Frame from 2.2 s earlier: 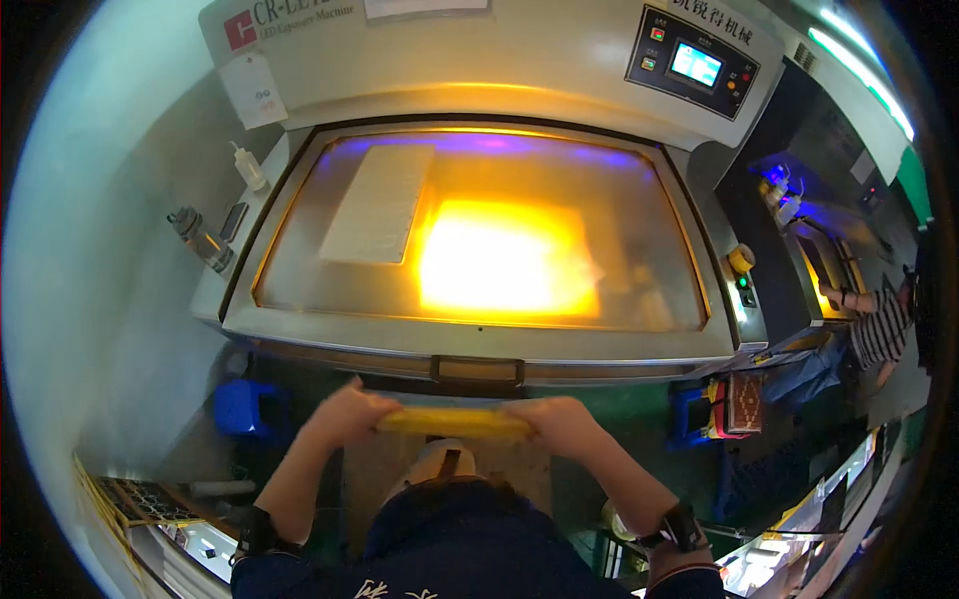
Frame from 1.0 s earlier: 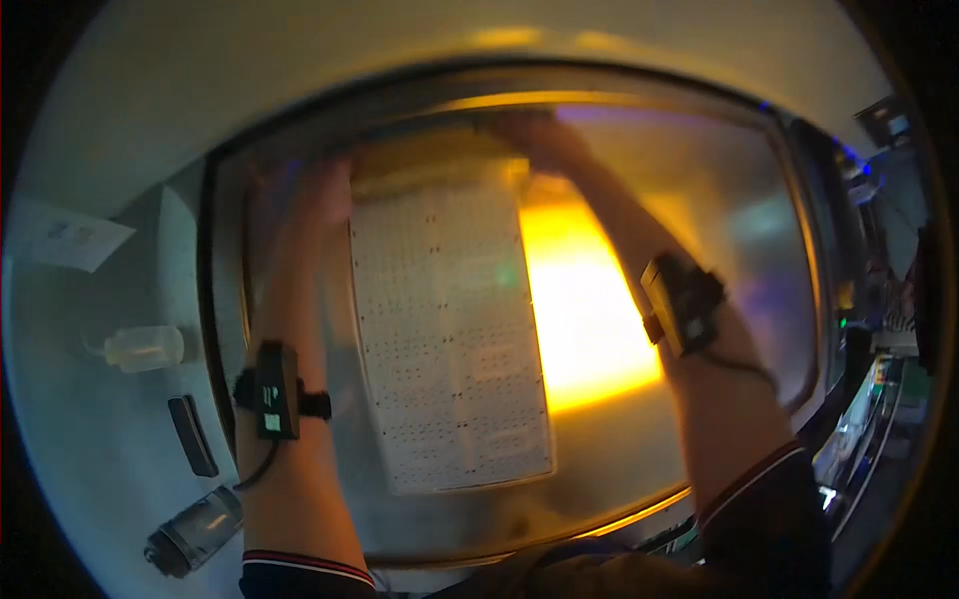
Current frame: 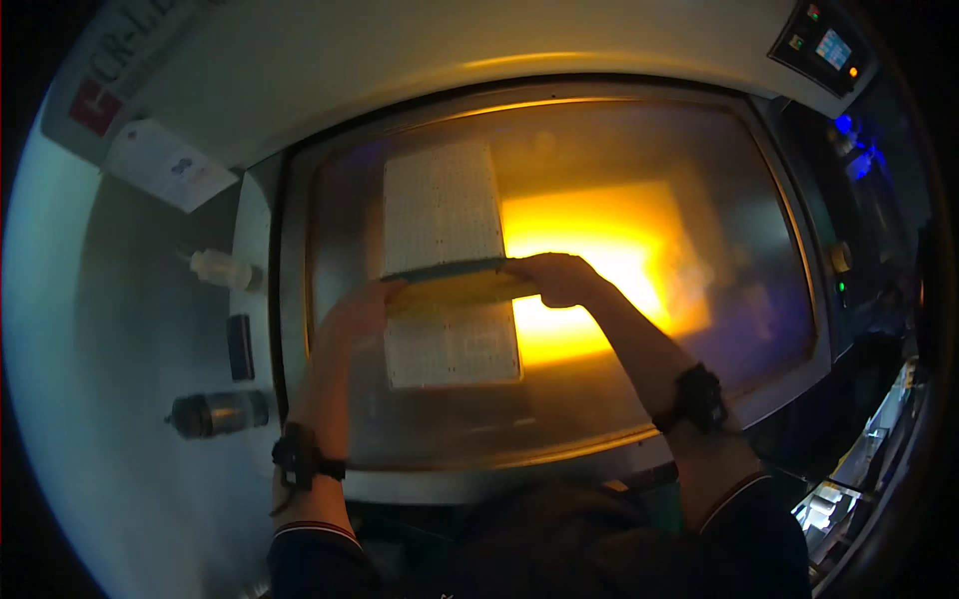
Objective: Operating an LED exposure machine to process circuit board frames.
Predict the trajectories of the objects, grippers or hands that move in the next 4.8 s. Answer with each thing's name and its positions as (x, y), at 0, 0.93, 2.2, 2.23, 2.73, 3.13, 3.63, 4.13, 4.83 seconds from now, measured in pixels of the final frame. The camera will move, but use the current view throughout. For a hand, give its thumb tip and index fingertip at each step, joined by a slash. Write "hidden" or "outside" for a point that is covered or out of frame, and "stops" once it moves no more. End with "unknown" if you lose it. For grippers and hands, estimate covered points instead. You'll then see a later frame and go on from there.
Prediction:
yellow squeegee with dark blade: (457, 285) (535, 420) (561, 439) (538, 440) (462, 174) (553, 412) (546, 438) (632, 407) (645, 392)
left hand: (390, 314)/(400, 280) (436, 442)/(450, 403) (472, 466)/(483, 433) (451, 458)/(462, 427) (408, 237)/(402, 222) (461, 435)/(473, 404) (467, 457)/(472, 412) (526, 493)/(515, 478) (503, 514)/(496, 502)
right hand: (542, 289)/(508, 267) (587, 425)/(558, 400) (716, 407)/(718, 395) (704, 426)/(709, 409) (646, 489)/(674, 460) (618, 472)/(638, 432) (579, 433)/(558, 414) (656, 407)/(645, 398) (600, 373)/(604, 344)

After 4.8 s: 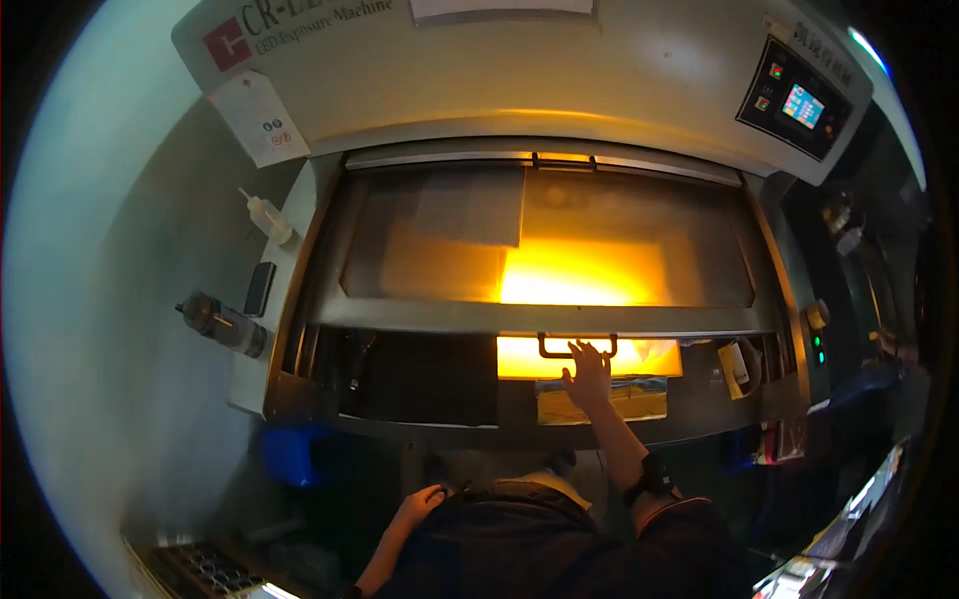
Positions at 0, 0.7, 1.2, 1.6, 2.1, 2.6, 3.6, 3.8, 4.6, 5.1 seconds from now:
lower exposure frame with clear lid and black handle: (547, 247) (521, 299) (517, 281) (550, 231) (522, 218) hidden hidden hidden hidden hidden
grey patterned circuit board: (470, 207) (470, 207) (492, 279) (513, 352) (490, 340) (496, 443) outside outside outside hidden
green circuit board: hidden hidden hidden hidden hidden hidden outside outside outside (460, 324)
left hand: (443, 494)/(439, 486) (386, 411)/(393, 377) (262, 305)/(300, 270) (224, 244)/(260, 227) (250, 270)/(300, 220) (336, 297)/(371, 259) outside outside (552, 579)/(563, 574) (442, 362)/(450, 364)
right hand: (563, 376)/(570, 348) (579, 446)/(613, 443) (495, 371)/(507, 347) (560, 353)/(590, 338) (528, 392)/(575, 396) (502, 499)/(510, 499) outside outside outside (485, 576)/(492, 565)

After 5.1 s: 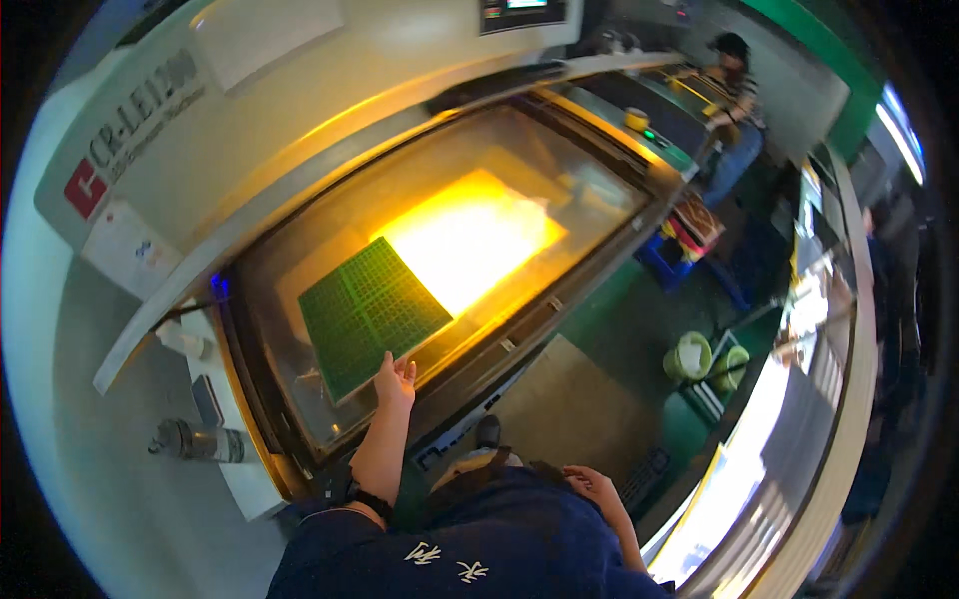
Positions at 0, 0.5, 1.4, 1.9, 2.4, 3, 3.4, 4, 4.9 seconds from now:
yellow squeegee with dark blade: hidden hidden hidden hidden hidden hidden hidden (525, 276) (519, 300)
lower exposure frame with clear lid and black handle: (352, 150) (352, 150) (469, 243) (457, 243) (458, 226) (459, 224) (459, 224) (459, 224) (446, 243)
green circuit board: (373, 316) (364, 308) (350, 268) stops
left hand: (382, 354)/(390, 355) (406, 368)/(384, 353) (504, 389)/(514, 386) (421, 326)/(395, 315) (497, 290)/(458, 285) unknown
right hand: (569, 480)/(566, 470) (544, 257)/(543, 220) (546, 339)/(546, 332) (552, 364)/(553, 355) (539, 66)/(535, 59) (515, 25)/(517, 14) (512, 53)/(509, 34) (628, 282)/(620, 289) (576, 324)/(575, 320)

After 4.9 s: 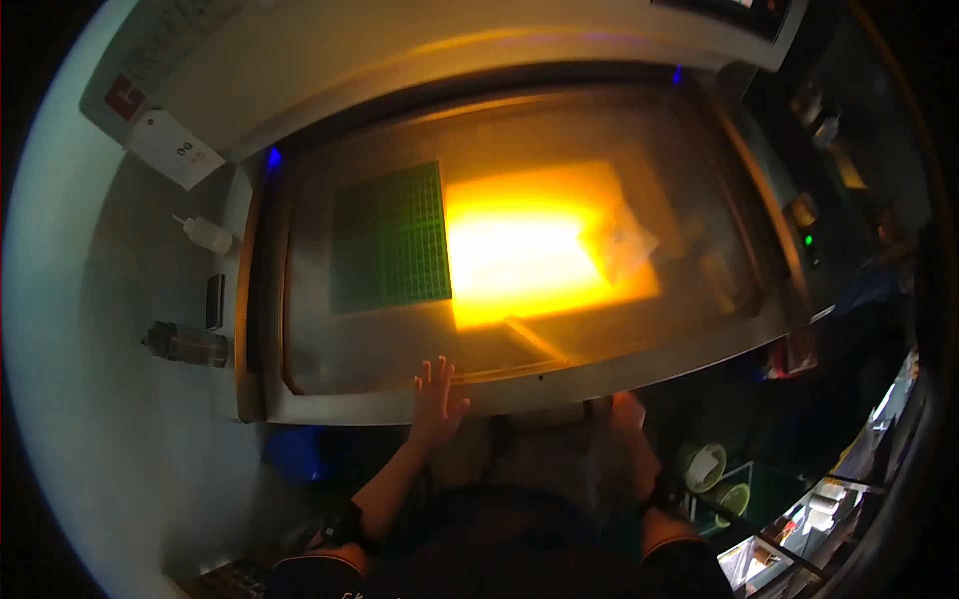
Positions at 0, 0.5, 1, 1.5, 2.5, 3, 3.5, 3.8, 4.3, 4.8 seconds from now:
yellow squeegee with dark blade: (562, 359) (579, 499) (478, 430) (384, 285) (407, 363) (426, 271) (430, 140) (445, 298) (540, 356) (618, 362)
left hand: (467, 402)/(448, 366) (524, 484)/(532, 452) (402, 435)/(409, 406) (339, 305)/(353, 290) (349, 398)/(367, 362) (366, 307)/(385, 276) (373, 167)/(388, 147) (379, 338)/(390, 314) (472, 412)/(473, 378) (549, 398)/(558, 360)
right hand: (610, 404)/(614, 397) (635, 507)/(629, 493) (541, 420)/(528, 404) (466, 305)/(443, 276) (477, 386)/(457, 357) (495, 278)/(476, 258) (480, 143)/(462, 129) (504, 311)/(490, 295) (675, 268)/(678, 259) (786, 257)/(795, 257)

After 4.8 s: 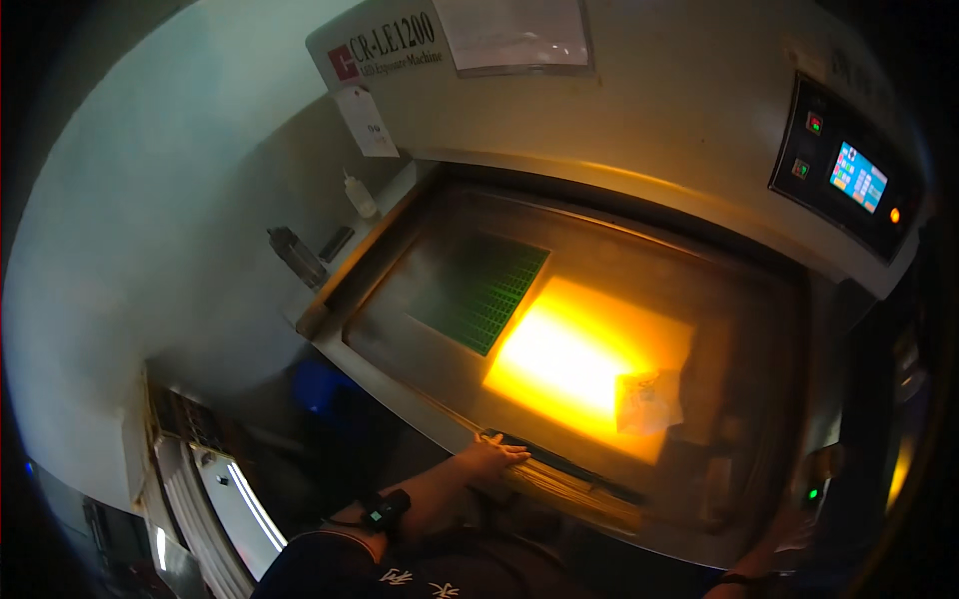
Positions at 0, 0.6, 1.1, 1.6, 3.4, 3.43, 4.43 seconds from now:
yellow squeegee with dark blade: (566, 485) (505, 447) (520, 254) (525, 391) (543, 455) stops
upper exposure frame with clear lid and black handle: hidden hidden hidden hidden (569, 291) (562, 288) (472, 258)
long white circuit board: hidden hidden hidden hidden (505, 230) (505, 230) (474, 333)
left hand: (501, 474)/(530, 454) (451, 437)/(474, 416) (472, 269)/(487, 255) (456, 370)/(482, 369) (391, 488)/(392, 486) (385, 485)/(386, 483) (417, 327)/(400, 306)
right hand: (796, 500)/(804, 505) (709, 505)/(737, 496) (505, 571)/(535, 589) (517, 445)/(549, 416) (540, 418)/(553, 392) (537, 421)/(553, 401) (492, 370)/(490, 389)

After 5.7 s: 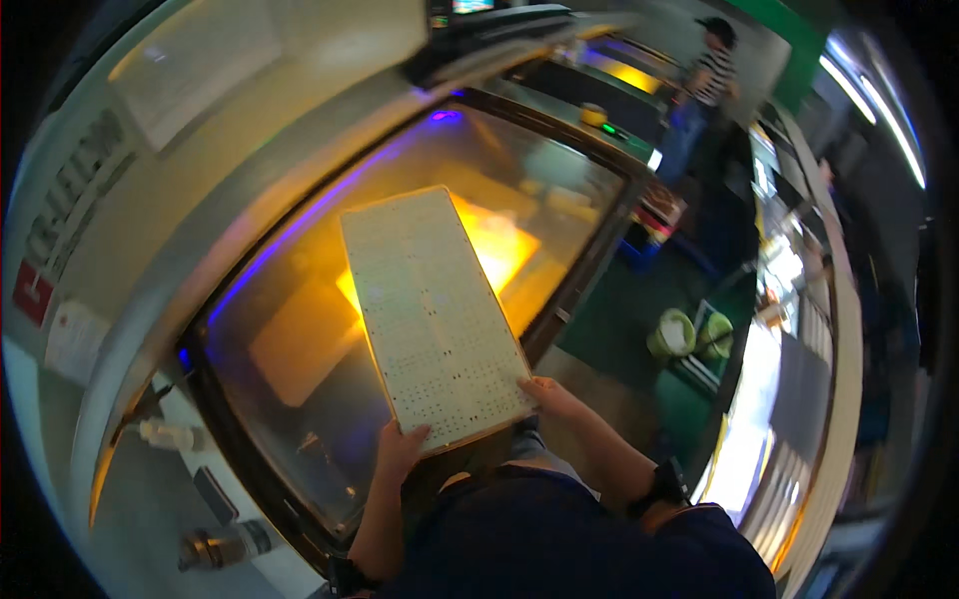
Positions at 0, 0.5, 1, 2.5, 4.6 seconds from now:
upper exposure frame with clear lid and black handle: (277, 187) (277, 187) (277, 187) (277, 187) (426, 251)
long white circuit board: (432, 322) (651, 427) (667, 578) hidden hidden
long green circuit board: hidden outside outside (346, 323) (328, 296)
left hand: (424, 424)/(418, 415) (455, 455)/(456, 466) (640, 514)/(639, 506) (395, 378)/(399, 379) (449, 332)/(415, 322)
right hand: (518, 383)/(512, 387) (645, 517)/(633, 510) (647, 588)/(636, 580) (579, 466)/(573, 462) (553, 305)/(546, 309)

